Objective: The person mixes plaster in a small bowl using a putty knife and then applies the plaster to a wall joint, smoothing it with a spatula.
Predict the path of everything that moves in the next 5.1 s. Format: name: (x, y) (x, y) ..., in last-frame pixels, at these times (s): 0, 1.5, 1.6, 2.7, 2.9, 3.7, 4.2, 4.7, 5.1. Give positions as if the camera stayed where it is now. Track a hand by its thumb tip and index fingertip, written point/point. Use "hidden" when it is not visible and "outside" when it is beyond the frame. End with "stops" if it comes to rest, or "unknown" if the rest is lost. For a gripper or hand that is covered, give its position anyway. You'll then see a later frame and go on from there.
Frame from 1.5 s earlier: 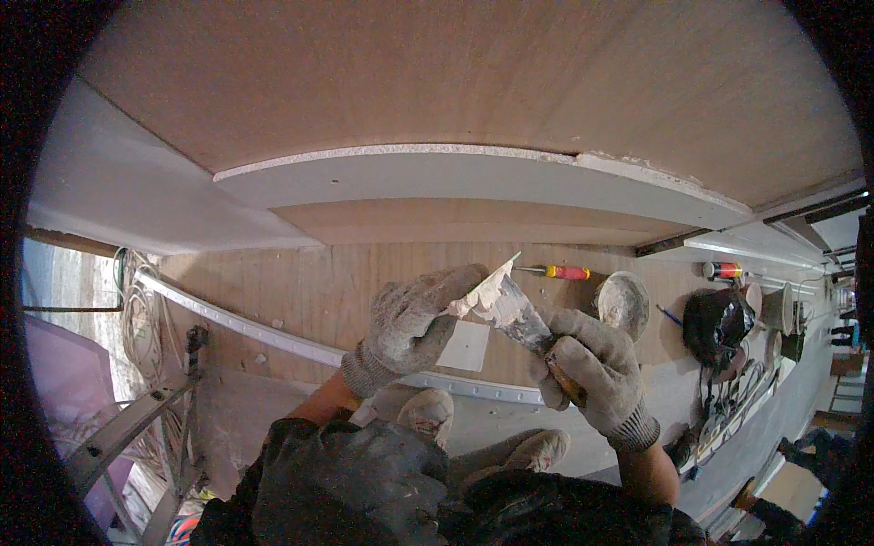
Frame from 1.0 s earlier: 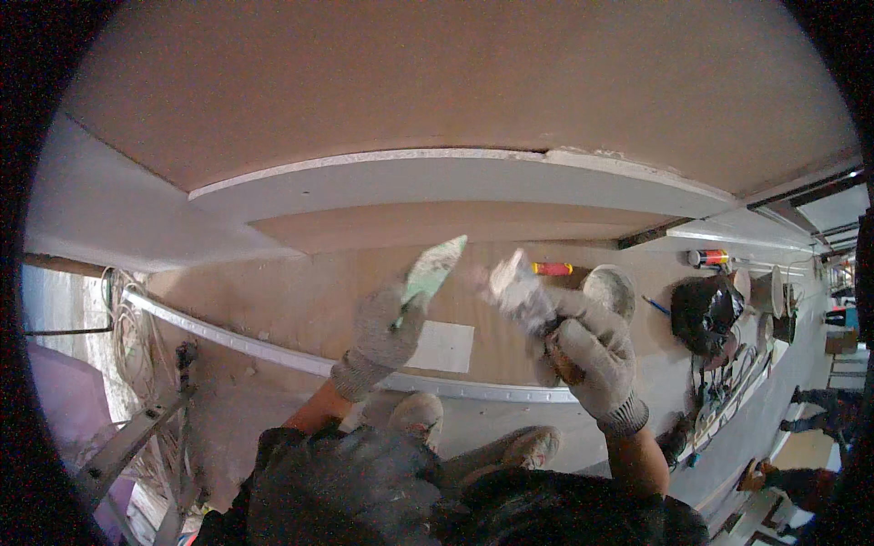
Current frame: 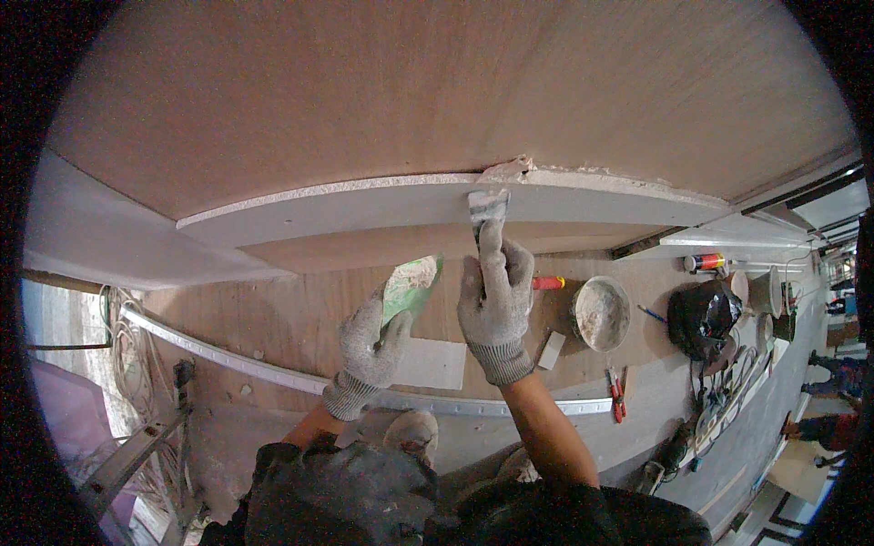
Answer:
metal putty knife with wooden handle: (488, 228) (529, 246) (539, 234) (562, 187) (589, 189) (666, 194) (697, 198) (708, 224) (665, 208)
green plastic spatula: (408, 291) (408, 292) (405, 294) (412, 292) (426, 290) (421, 291) (428, 292) (430, 289) (417, 287)
left hand: (402, 319)/(395, 288) (401, 319)/(393, 284) (400, 323)/(392, 287) (405, 313)/(400, 285) (417, 313)/(414, 279) (416, 316)/(411, 297) (419, 314)/(416, 286) (422, 312)/(416, 285) (410, 310)/(406, 294)
right hand: (478, 268)/(490, 221) (564, 297)/(546, 239) (593, 272)/(559, 210) (643, 199)/(574, 171) (671, 209)/(611, 176) (718, 198)/(678, 175) (744, 204)/(718, 180) (701, 256)/(697, 227) (646, 237)/(670, 212)

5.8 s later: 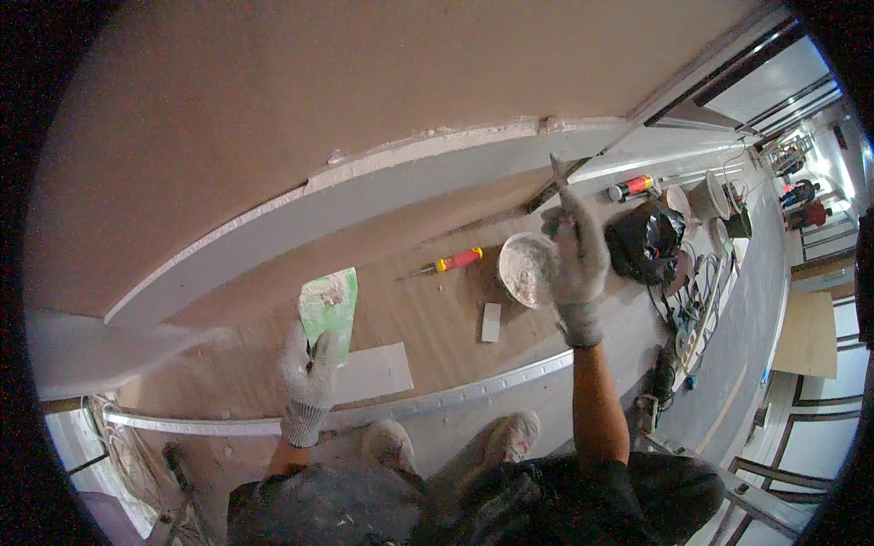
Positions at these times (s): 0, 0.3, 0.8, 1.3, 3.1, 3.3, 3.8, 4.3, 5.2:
metal putty knife with wooden handle: (563, 187) (566, 154) (582, 197) (597, 156) (569, 143) (547, 147) (524, 152) (481, 161) (351, 203)
green plastic spatula: (329, 310) (333, 314) (332, 312) (337, 310) (331, 315) (333, 317) (337, 317) (339, 319) (342, 323)
left hand: (325, 336)/(318, 321) (330, 335)/(322, 324) (329, 335)/(319, 319) (330, 336)/(320, 307) (332, 339)/(321, 314) (332, 342)/(322, 317) (335, 344)/(323, 315) (332, 347)/(324, 322) (340, 347)/(328, 318)
right hand: (559, 219)/(563, 185) (585, 163)/(562, 163) (590, 206)/(577, 211) (598, 188)/(597, 147) (586, 181)/(582, 149) (573, 182)/(566, 153) (539, 196)/(537, 157) (499, 215)/(495, 167) (376, 269)/(379, 206)

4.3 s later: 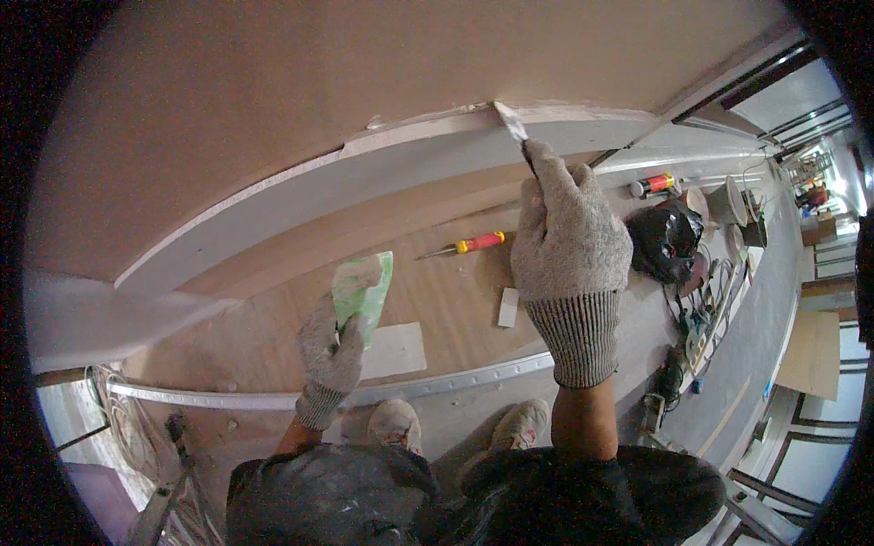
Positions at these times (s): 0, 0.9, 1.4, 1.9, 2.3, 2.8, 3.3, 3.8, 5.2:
metal putty knife with wooden handle: (523, 141) (393, 170) (605, 135) (534, 136) (474, 147) (403, 167) (406, 171) (370, 177) (408, 232)
green plastic spatula: (362, 292) (365, 296) (352, 296) (355, 294) (347, 297) (348, 299) (347, 299) (348, 302) (335, 299)
left hand: (353, 320)/(346, 294) (361, 320)/(351, 291) (351, 322)/(341, 295) (349, 323)/(338, 296) (343, 324)/(330, 298) (344, 322)/(329, 293) (345, 323)/(331, 295) (350, 322)/(337, 292) (330, 312)/(331, 291)
right hand: (537, 195)/(536, 148) (414, 238)/(421, 175) (616, 172)/(617, 146) (554, 183)/(553, 150) (487, 201)/(493, 160) (425, 233)/(425, 171) (436, 239)/(434, 178) (396, 253)/(397, 182) (424, 254)/(398, 215)

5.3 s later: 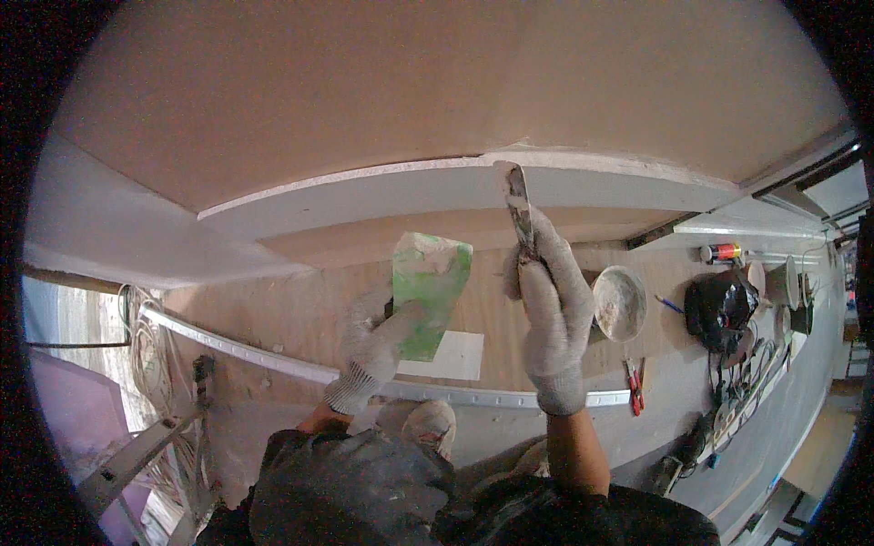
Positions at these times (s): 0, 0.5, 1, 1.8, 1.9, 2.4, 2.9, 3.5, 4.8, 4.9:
metal putty knife with wooden handle: (523, 225) (478, 184) (484, 225) (510, 181) (508, 176) (541, 181) (515, 166) (487, 165) (595, 166) (603, 168)
green plastic spatula: (427, 289) (400, 280) (404, 279) (408, 281) (408, 281) (409, 279) (406, 280) (404, 281) (412, 279) (416, 278)
left hand: (417, 304)/(419, 285) (395, 296)/(393, 270) (398, 293)/(395, 272) (402, 294)/(401, 273) (401, 296)/(401, 274) (399, 295)/(399, 267) (400, 294)/(402, 269) (399, 294)/(398, 273) (412, 291)/(409, 264) (411, 292)/(409, 266)
right hand: (525, 268)/(519, 218) (477, 231)/(478, 181) (490, 277)/(487, 224) (576, 216)/(525, 172) (579, 208)/(525, 164) (611, 208)/(558, 168) (597, 178)/(531, 148) (583, 171)/(506, 145) (666, 172)/(614, 150) (670, 174)/(620, 152)

